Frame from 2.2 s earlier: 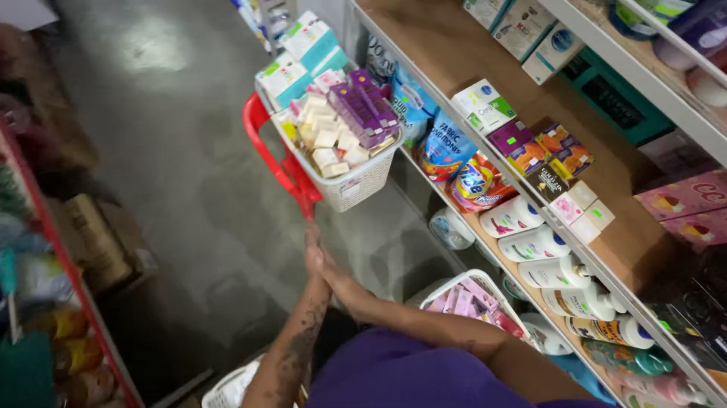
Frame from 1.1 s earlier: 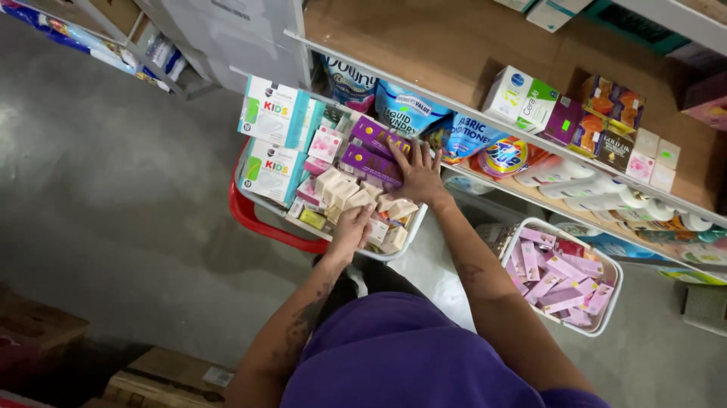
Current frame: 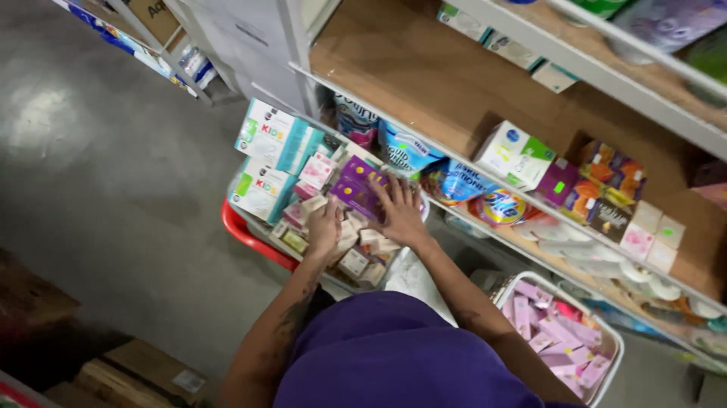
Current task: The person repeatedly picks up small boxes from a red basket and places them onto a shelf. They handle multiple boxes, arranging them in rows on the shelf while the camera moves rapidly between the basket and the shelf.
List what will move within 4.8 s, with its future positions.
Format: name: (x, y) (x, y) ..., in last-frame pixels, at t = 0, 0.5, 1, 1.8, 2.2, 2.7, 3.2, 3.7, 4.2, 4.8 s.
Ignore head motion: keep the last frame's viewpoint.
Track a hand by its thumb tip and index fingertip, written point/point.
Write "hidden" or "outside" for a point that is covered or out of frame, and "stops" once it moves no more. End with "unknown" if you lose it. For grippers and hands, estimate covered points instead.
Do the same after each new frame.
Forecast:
teal and white KIDS mask box with green sticker: (276, 136) (278, 134) (280, 137) (451, 71) (453, 77) (437, 85) (442, 66) hidden hidden hidden
purple ALADA soap packs: (363, 188) (380, 200) stops
left hand: (332, 197)/(339, 218) (251, 145)/(254, 157) (265, 147)/(254, 129) (417, 108)/(411, 66) (425, 107)/(421, 66) (415, 100)/(412, 64) (424, 90)/(417, 47) (421, 87)/(419, 56) (425, 80)/(417, 58) (427, 74)/(417, 68)
right hand: (363, 224)/(373, 178) (318, 180)/(329, 144) (290, 166)/(313, 140) (441, 113)/(472, 95) (440, 119)/(462, 103) (433, 119)/(455, 105) (440, 89)/(463, 82) (438, 88)/(460, 79) (438, 87)/(455, 80) (439, 86)/(453, 84)

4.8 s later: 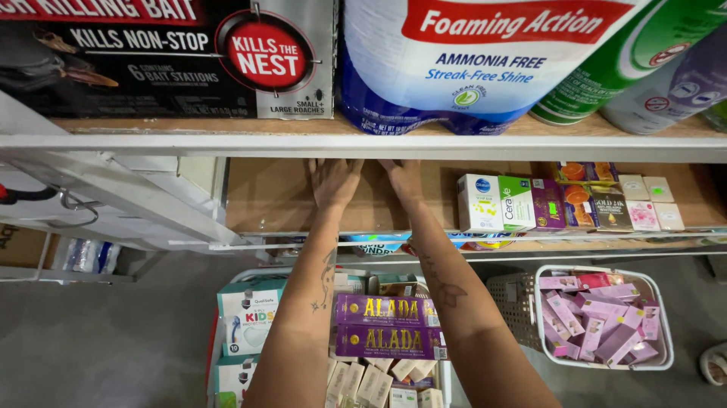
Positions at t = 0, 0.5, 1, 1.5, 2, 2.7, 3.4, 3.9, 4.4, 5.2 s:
teal and white KIDS mask box with green sticker: (233, 384) (233, 384) (233, 384) (252, 385) (309, 345) (441, 164) hidden hidden hidden hidden
left hand: (365, 153)/(346, 146) (359, 155)/(340, 138) (225, 334)/(240, 338) (242, 365)/(225, 363) (292, 347)/(258, 316) (414, 185)/(395, 149) (404, 171)/(394, 153) (369, 154)/(366, 149) (370, 156)/(366, 151) (370, 160)/(369, 155)
right hand: (379, 154)/(390, 144) (381, 153)/(392, 137) (330, 363)/(318, 347) (282, 375)/(284, 337) (339, 332)/(357, 282) (429, 178)/(466, 153) (418, 174)/(444, 155) (413, 165)/(419, 153) (406, 162)/(410, 154) (428, 159)/(427, 158)

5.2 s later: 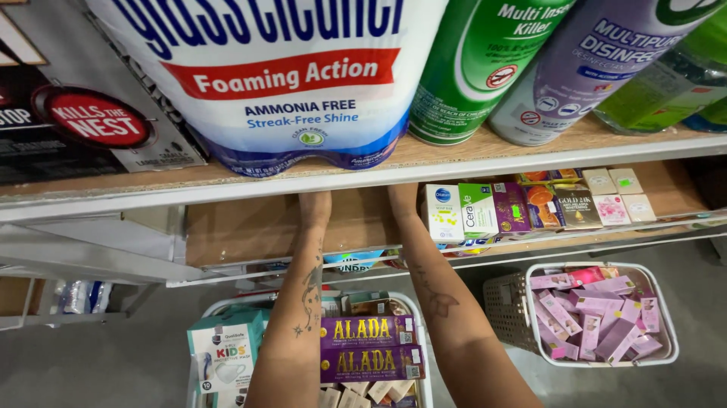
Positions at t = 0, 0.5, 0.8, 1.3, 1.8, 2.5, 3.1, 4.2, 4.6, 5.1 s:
teal and white KIDS mask box: (224, 358) (224, 358) (224, 358) (228, 333) (219, 326) (337, 178) (334, 180) hidden hidden (328, 156)
left hand: (327, 177)/(327, 172) (319, 173)/(317, 167) (246, 264)/(258, 254) (232, 390)/(217, 380) (237, 362)/(202, 346) (335, 216)/(298, 180) (338, 208)/(300, 175) (336, 203)/(308, 179) (334, 204)/(305, 178) (255, 265)/(254, 247)
right hand: (390, 170)/(390, 168) (386, 169)/(387, 165) (347, 269)/(348, 242) (259, 370)/(246, 342) (256, 353)/(254, 303) (346, 203)/(375, 167) (343, 200)/(369, 170) (346, 197)/(370, 174) (346, 196)/(368, 175) (347, 231)/(345, 210)

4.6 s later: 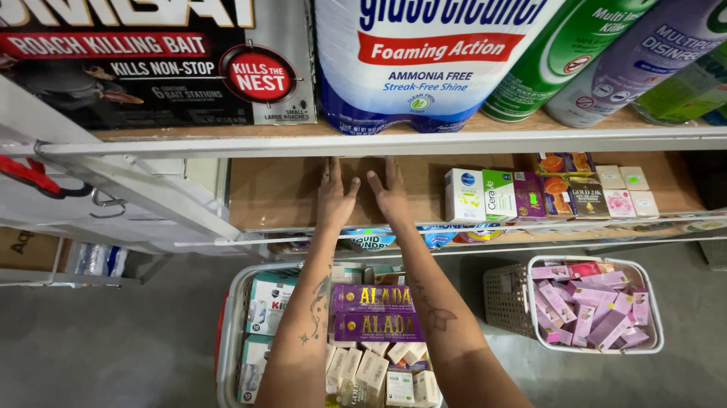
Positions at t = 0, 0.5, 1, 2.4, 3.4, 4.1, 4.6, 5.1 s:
teal and white KIDS mask box: (253, 368) (253, 368) (262, 337) (264, 316) (433, 166) (430, 166) hidden hidden
left hand: (359, 180)/(332, 154) (287, 228)/(286, 212) (262, 346)/(238, 331) (261, 328)/(232, 298) (404, 186)/(385, 155) (371, 175)/(332, 159) (376, 172)/(336, 158) (377, 170)/(335, 155)
right hand: (370, 174)/(390, 156) (373, 203)/(373, 183) (280, 318)/(270, 292) (306, 320)/(302, 266) (432, 179)/(463, 152) (403, 197)/(428, 162) (397, 188)/(415, 158) (391, 184)/(404, 155)

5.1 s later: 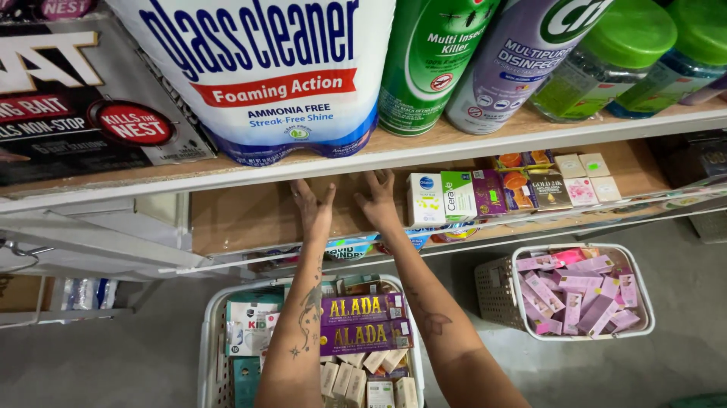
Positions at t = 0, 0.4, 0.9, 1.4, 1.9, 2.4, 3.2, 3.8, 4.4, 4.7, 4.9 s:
teal and white KIDS mask box: (250, 328) (250, 328) (250, 328) (250, 328) (250, 328) (229, 329) (287, 232) (322, 200) (324, 193) (327, 195) (330, 193)
left hand: (336, 185)/(294, 172) (330, 183)/(291, 172) (328, 182)/(292, 172) (263, 272)/(271, 272) (249, 345)/(240, 338) (245, 340)/(228, 331) (303, 262)/(268, 232) (322, 225)/(291, 197) (324, 215)/(289, 189) (324, 206)/(303, 187) (324, 201)/(306, 183)
right hand: (356, 196)/(366, 165) (376, 181)/(413, 157) (373, 179)/(400, 156) (344, 277)/(340, 253) (265, 320)/(248, 303) (267, 322)/(261, 294) (320, 266)/(300, 242) (345, 224)/(360, 192) (350, 226)/(360, 190) stops

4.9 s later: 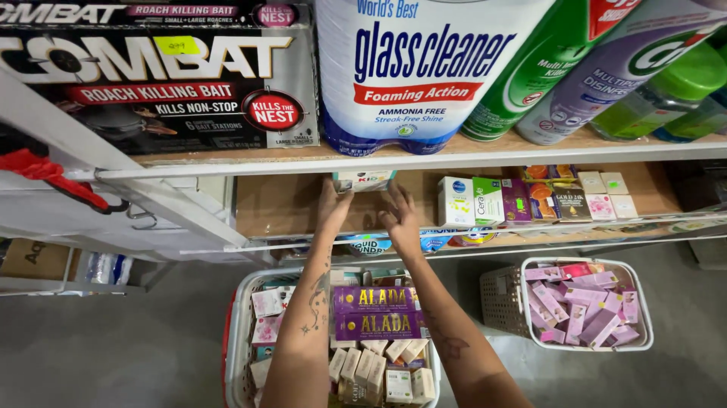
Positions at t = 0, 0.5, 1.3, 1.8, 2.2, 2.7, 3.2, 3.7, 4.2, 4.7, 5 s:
teal and white KIDS mask box: (363, 180) (365, 183) (340, 167) stops
teal and white KIDS mask box: hidden hidden (298, 296) (298, 296) (301, 292) (311, 288) (306, 289) (297, 291) (236, 303) (257, 312) (289, 296)
left hand: (352, 190)/(335, 172) (350, 189)/(333, 171) (229, 302)/(239, 314) (255, 355)/(241, 345) (311, 301)/(298, 297) (323, 299)/(301, 303) (318, 302)/(305, 307) (303, 305)/(292, 306) (240, 324)/(212, 324) (226, 322)/(219, 310) (269, 298)/(247, 276)
right hand: (383, 215)/(391, 182) (382, 213)/(392, 180) (328, 257)/(322, 244) (275, 356)/(274, 348) (296, 275)/(289, 264) (304, 285)/(311, 266) (308, 293)/(305, 262) (317, 299)/(309, 271) (327, 295)/(323, 272) (324, 295)/(319, 281) (344, 276)/(333, 254)

